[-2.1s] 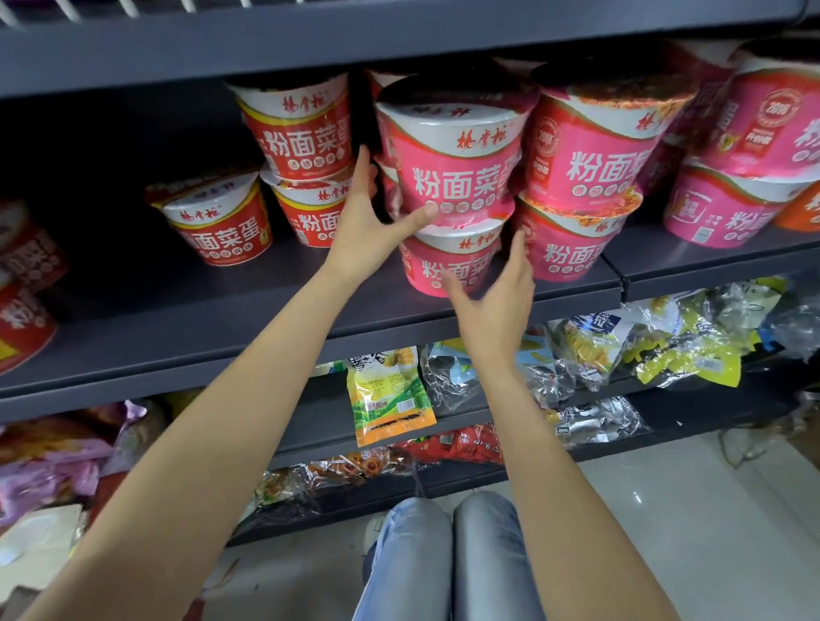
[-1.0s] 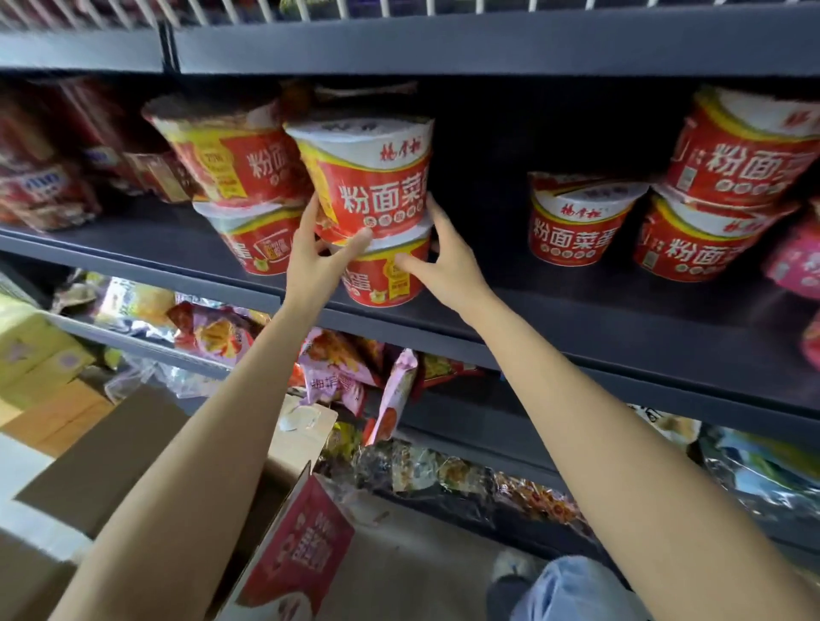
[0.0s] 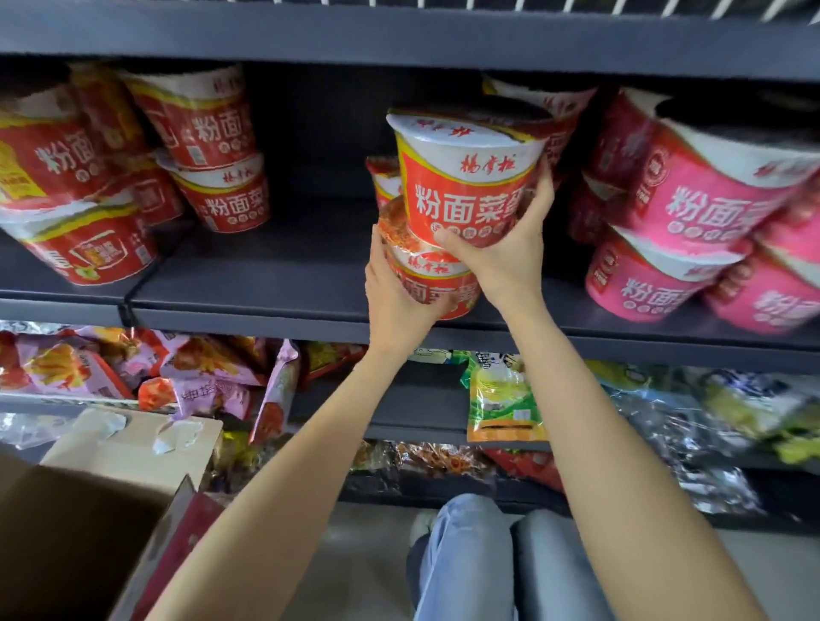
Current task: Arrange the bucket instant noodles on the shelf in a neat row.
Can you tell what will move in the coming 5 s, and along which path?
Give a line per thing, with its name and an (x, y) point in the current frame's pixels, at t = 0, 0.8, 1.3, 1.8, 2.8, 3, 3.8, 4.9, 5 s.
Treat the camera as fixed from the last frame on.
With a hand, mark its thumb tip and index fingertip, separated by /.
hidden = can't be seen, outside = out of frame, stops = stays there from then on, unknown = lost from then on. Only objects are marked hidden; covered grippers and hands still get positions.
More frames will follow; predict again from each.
stack of two red noodle buckets: (455, 215) (539, 216) (526, 213) (534, 215) (527, 209) (550, 220) stops
stack of two red noodle buckets: (209, 150) (209, 150) (209, 150) (209, 150) (209, 150) (209, 150) (213, 154) (287, 182) (296, 178)
left hand: (462, 286)/(380, 228) (532, 289)/(475, 211) (537, 270)/(477, 200) (567, 218)/(495, 149) (513, 222)/(465, 173) (346, 281)/(343, 254) (191, 173)/(163, 165) (275, 182)/(246, 161) (280, 173)/(260, 155)
right hand: (431, 229)/(530, 165) (541, 240)/(605, 204) (548, 234)/(596, 200) (520, 268)/(592, 224) (557, 270)/(583, 243) (414, 294)/(415, 270) (202, 198)/(252, 150) (296, 216)/(336, 184) (299, 211)/(343, 183)

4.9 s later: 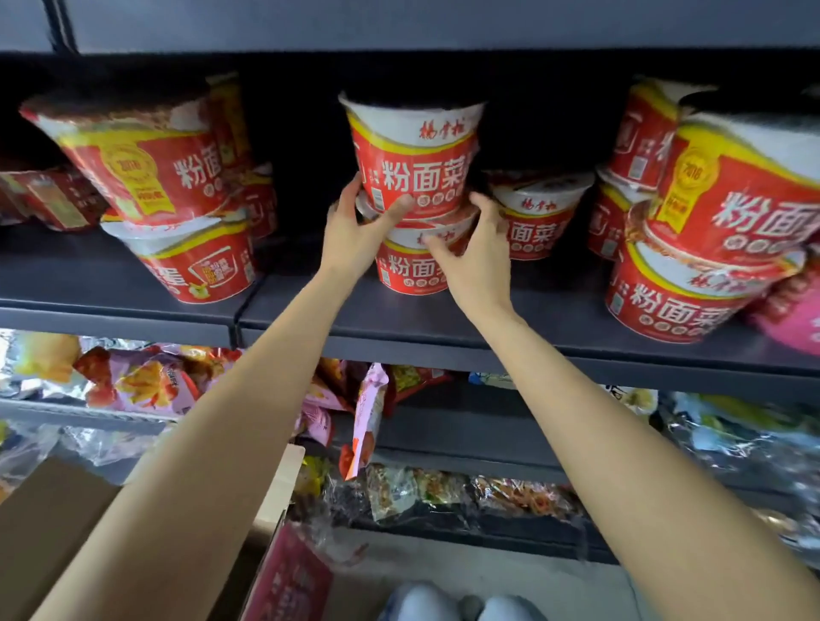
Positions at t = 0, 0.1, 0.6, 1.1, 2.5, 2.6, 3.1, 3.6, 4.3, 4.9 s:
stack of two red noodle buckets: (414, 195) (420, 191) (416, 178) (425, 166) (428, 162) (426, 161) (421, 165) (444, 150) stops
stack of two red noodle buckets: (160, 198) (160, 198) (160, 198) (160, 198) (160, 198) (160, 198) (160, 198) (171, 203) (337, 213) (356, 213)
left hand: (414, 195)/(370, 173) (417, 184)/(381, 167) (434, 159)/(363, 123) (428, 166)/(386, 137) (438, 173)/(394, 132) (439, 171)/(388, 130) (391, 177)/(351, 150) (165, 227)/(84, 203) (292, 243)/(255, 219) (369, 289)/(280, 209)
right hand: (426, 232)/(468, 196) (426, 226)/(469, 196) (397, 227)/(454, 188) (408, 214)/(464, 179) (408, 233)/(473, 197) (406, 232)/(471, 197) (419, 233)/(457, 203) (201, 249)/(225, 173) (374, 250)/(392, 200) (310, 225)/(413, 148)

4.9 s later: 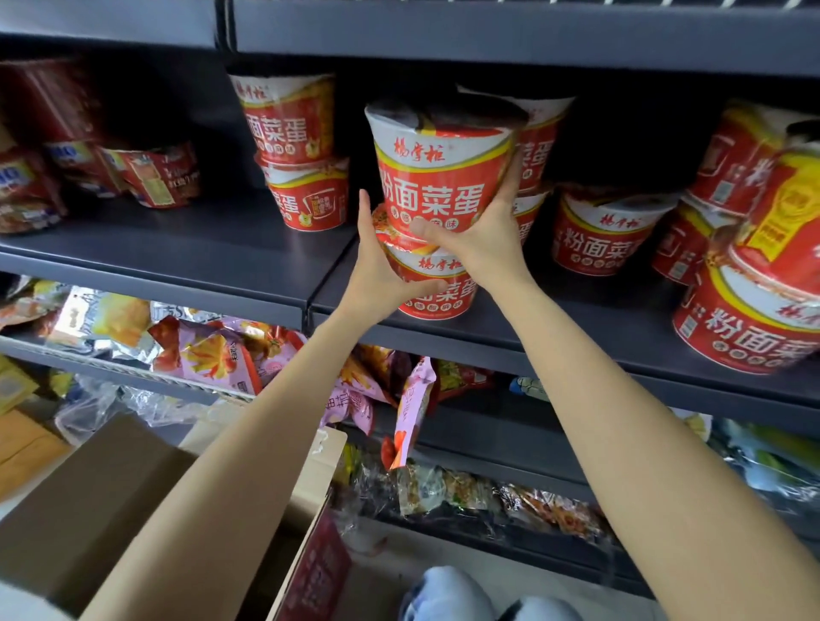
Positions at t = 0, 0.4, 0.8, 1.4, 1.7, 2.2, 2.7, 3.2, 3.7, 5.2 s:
stack of two red noodle buckets: (438, 211) (429, 213) (439, 214) (510, 229) (609, 239) (638, 240) (636, 234) (660, 234) (658, 235) (667, 239)
left hand: (443, 285)/(366, 202) (452, 276)/(353, 205) (455, 282)/(376, 210) (505, 302)/(432, 214) (616, 309)/(525, 220) (600, 286)/(564, 208) (648, 246)/(584, 181) (673, 246)/(601, 184) (661, 246)/(589, 183) (393, 256)/(402, 242)
right hand: (405, 219)/(503, 154) (410, 223)/(503, 160) (420, 226)/(504, 173) (499, 248)/(569, 201) (614, 276)/(686, 234) (675, 294)/(699, 259) (580, 327)/(668, 277) (584, 319)/(696, 292) (589, 311)/(693, 286) (462, 310)/(462, 296)

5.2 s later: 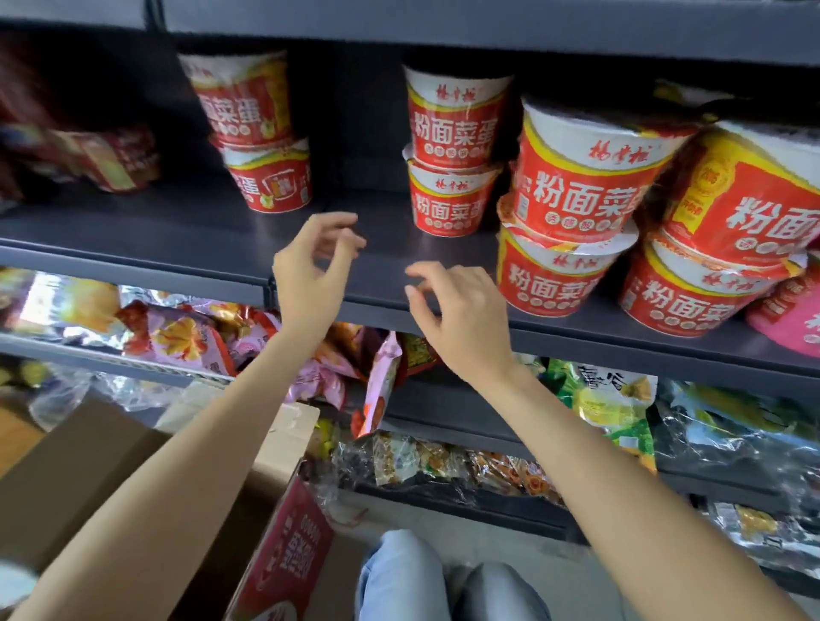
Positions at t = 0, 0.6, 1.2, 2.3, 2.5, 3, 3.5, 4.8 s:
stack of two red noodle buckets: (252, 132) (265, 127) (323, 164) (438, 193) (438, 189) (441, 189) (440, 189) (448, 196)
left hand: (345, 232)/(354, 219) (248, 181)/(197, 153) (307, 195)/(268, 158) (413, 211)/(351, 166) (433, 207)/(395, 164) (435, 205)/(401, 167) (444, 207)/(390, 150) (435, 263)/(434, 247)
right hand: (412, 282)/(413, 269) (262, 179)/(303, 127) (323, 205)/(362, 161) (442, 255)/(503, 208) (421, 267)/(487, 209) (421, 263)/(490, 206) (415, 256)/(496, 209) (596, 302)/(601, 276)

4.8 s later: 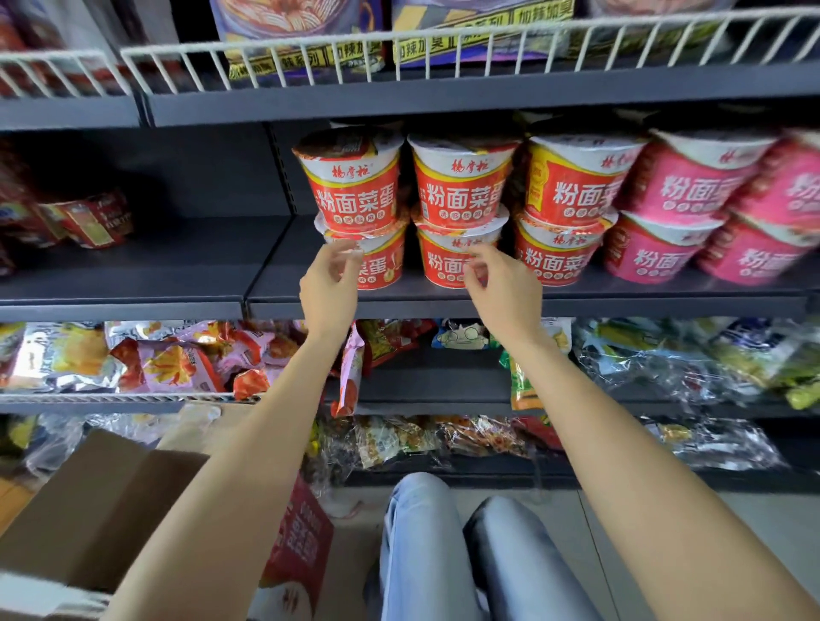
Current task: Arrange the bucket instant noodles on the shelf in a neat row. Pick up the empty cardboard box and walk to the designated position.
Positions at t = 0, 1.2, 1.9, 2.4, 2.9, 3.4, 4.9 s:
empty cardboard box with pink print: (179, 525) (179, 525) (179, 525) (208, 509) (152, 496) outside outside
left hand: (356, 254)/(355, 244) (158, 598)/outside (177, 608)/outside outside outside outside outside
right hand: (467, 263)/(470, 247) (204, 479)/(200, 472) (202, 579)/(197, 558) outside/(157, 598) outside/(80, 605) outside outside

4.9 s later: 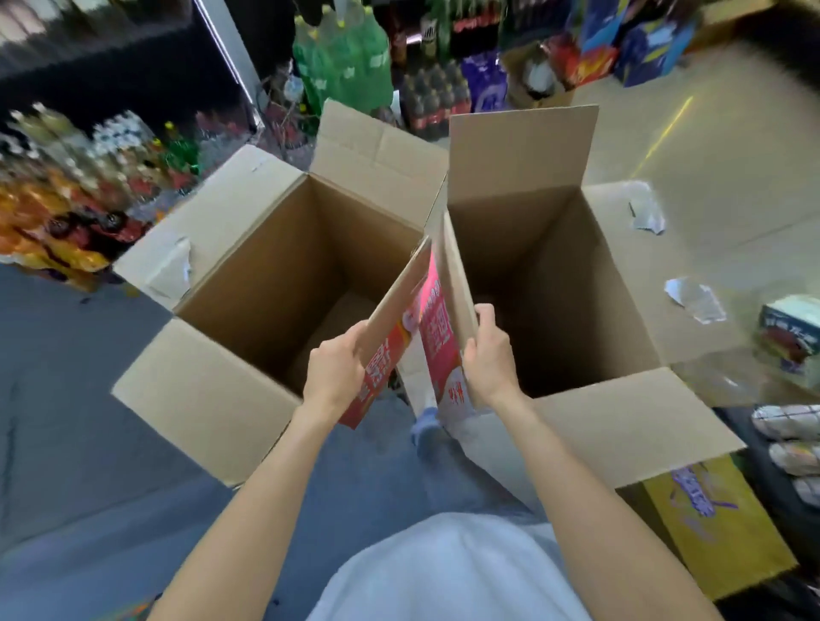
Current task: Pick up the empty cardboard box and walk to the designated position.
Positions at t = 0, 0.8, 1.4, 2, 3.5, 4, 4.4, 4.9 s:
empty cardboard box with pink print: (557, 301) (721, 45) outside outside outside outside outside outside
empty cardboard box with red print: (301, 294) outside outside outside outside outside outside outside
left hand: (354, 352)/(372, 321) (559, 19)/(576, 11) outside outside outside outside outside outside
right hand: (471, 336)/(469, 317) (649, 47)/(664, 40) outside outside outside outside outside outside

